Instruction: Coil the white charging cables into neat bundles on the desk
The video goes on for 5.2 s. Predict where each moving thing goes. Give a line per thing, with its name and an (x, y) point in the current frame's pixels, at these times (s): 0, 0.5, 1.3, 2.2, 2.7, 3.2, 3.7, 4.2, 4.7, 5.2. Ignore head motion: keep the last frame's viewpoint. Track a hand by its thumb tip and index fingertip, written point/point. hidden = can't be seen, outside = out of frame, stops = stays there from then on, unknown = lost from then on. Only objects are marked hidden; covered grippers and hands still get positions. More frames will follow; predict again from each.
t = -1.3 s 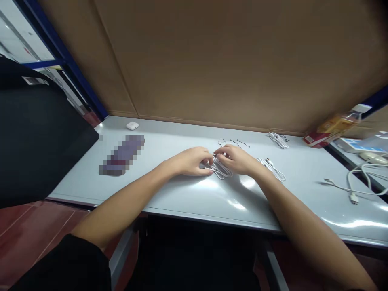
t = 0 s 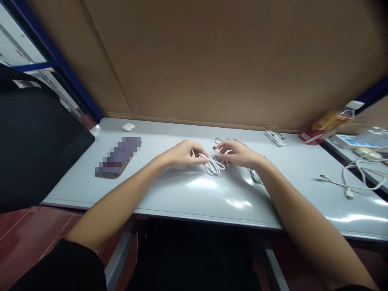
white charging cable: (213, 165) (206, 157) (204, 160) (204, 153) (206, 148) (203, 152) (210, 159) (210, 153) stops
left hand: (210, 162)/(209, 163) (212, 151)/(207, 152) (211, 156)/(210, 154) (173, 137)/(165, 141) (174, 139)/(169, 143) (189, 142)/(185, 147) (210, 160)/(207, 164) (204, 154)/(203, 161) (210, 147)/(214, 146) (211, 162)/(216, 155)
right hand: (219, 157)/(217, 153) (209, 156)/(212, 151) (211, 155)/(213, 153) (239, 154)/(230, 144) (251, 125)/(253, 115) (221, 148)/(221, 140) (207, 155)/(217, 155) (208, 162)/(207, 146) (209, 148)/(209, 151) (208, 151)/(209, 152)

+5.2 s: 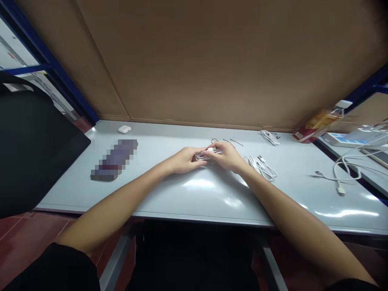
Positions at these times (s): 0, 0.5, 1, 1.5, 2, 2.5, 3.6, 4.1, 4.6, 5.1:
white charging cable: (206, 154) (207, 156) (211, 157) (204, 141) (208, 151) (204, 152) (204, 141) (207, 142) (204, 142) (204, 139)
black twist tie: (214, 140) (214, 140) (214, 140) (214, 140) (213, 137) (198, 146) (201, 146) hidden hidden hidden
left hand: (207, 163)/(212, 155) (208, 158)/(209, 163) (210, 157)/(207, 167) (203, 146)/(197, 154) (206, 155)/(199, 162) (204, 155)/(202, 162) (202, 138)/(197, 154) (206, 147)/(205, 149) (204, 145)/(202, 149) (207, 143)/(204, 147)
right hand: (203, 152)/(205, 153) (211, 147)/(215, 156) (212, 142)/(219, 155) (231, 143)/(232, 144) (217, 137)/(217, 141) (204, 148)/(203, 151) (201, 151)/(201, 153) (205, 151)/(210, 155) (206, 151)/(206, 155) (206, 148)/(208, 153)

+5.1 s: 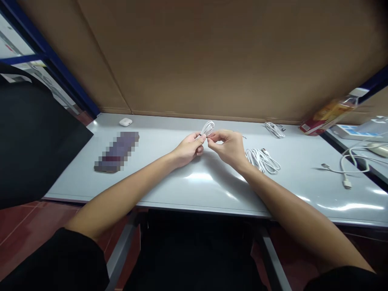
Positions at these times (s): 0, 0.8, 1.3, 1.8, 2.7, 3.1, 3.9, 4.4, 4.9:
white charging cable: (206, 130) (206, 132) (202, 138) (198, 144) (202, 143) (199, 147) (189, 134) (187, 132) (187, 131)
white charging cable: (253, 158) (253, 158) (253, 158) (253, 158) (253, 158) (253, 158) (253, 158) (253, 158) (220, 160)
black twist tie: hidden hidden (202, 138) (199, 144) (204, 145) (202, 149) (192, 137) (190, 134) (189, 134)
left hand: (209, 134)/(207, 138) (209, 138)/(206, 140) (204, 136)/(202, 129) (206, 134)/(197, 148) (205, 146)/(200, 156) (201, 152)/(194, 152) (189, 142)/(185, 140) (189, 138)/(184, 137) (208, 158)/(211, 157)
right hand: (209, 140)/(210, 144) (205, 139)/(206, 144) (208, 141)/(205, 146) (206, 145)/(202, 151) (208, 144)/(205, 150) (205, 150)/(204, 154) (231, 137)/(229, 137) (243, 155)/(233, 147) (212, 148)/(210, 149)

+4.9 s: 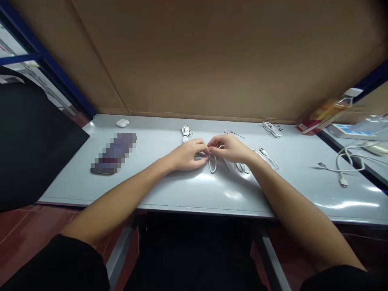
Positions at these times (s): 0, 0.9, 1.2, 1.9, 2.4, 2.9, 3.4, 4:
white charging cable: (218, 162) (210, 160) (211, 161) (207, 157) (208, 157) (207, 157) (207, 153) (208, 154)
left hand: (206, 159)/(209, 158) (207, 159)/(207, 156) (207, 158)/(202, 155) (205, 152)/(206, 144) (209, 154)/(211, 146) (207, 151)/(212, 147) (177, 135)/(181, 131) (175, 142)/(180, 134)
right hand: (210, 149)/(208, 150) (214, 157)/(214, 155) (213, 157)/(214, 152) (212, 157)/(209, 157) (208, 157)/(211, 153) (209, 155)/(210, 154) (237, 152)/(234, 148) (236, 147)/(233, 142)

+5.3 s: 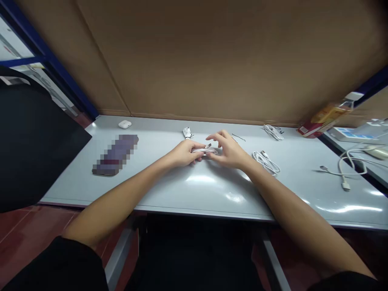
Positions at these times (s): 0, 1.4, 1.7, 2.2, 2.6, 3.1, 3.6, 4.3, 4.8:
white charging cable: (207, 150) (213, 152) (209, 145) (211, 149) (208, 145) (203, 137) (207, 140) (213, 144) (208, 140)
black twist tie: (229, 136) (229, 136) (229, 136) (226, 141) (212, 139) (200, 138) (200, 140) hidden hidden
left hand: (206, 155)/(210, 155) (207, 155)/(203, 159) (203, 149)/(200, 154) (207, 153)/(202, 158) (206, 150)/(199, 156) (199, 142)/(200, 148) (202, 138)/(197, 149) (209, 141)/(202, 148) (207, 137)/(205, 145)
right hand: (209, 154)/(206, 142) (211, 158)/(221, 161) (235, 139)/(238, 140) (235, 144)/(234, 148) (219, 141)/(221, 143) (210, 147)/(208, 147) (206, 148)/(207, 140) (205, 152)/(208, 143) (201, 150)/(204, 143)

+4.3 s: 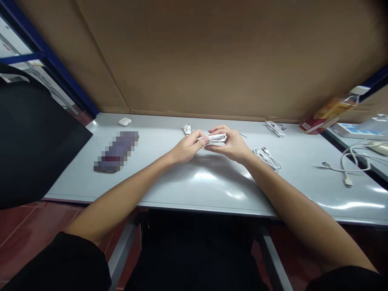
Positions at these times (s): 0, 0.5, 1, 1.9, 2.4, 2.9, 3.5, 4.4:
white charging cable: (213, 140) (209, 136) (207, 136) (208, 139) (210, 137) (210, 134) (210, 134) (206, 136)
right hand: (205, 148)/(208, 140) (202, 146)/(204, 140) (202, 145)/(206, 148) (203, 149)/(208, 152) (203, 145)/(210, 151) (204, 145)/(207, 149) (206, 143)/(209, 147) (207, 143)/(205, 146)

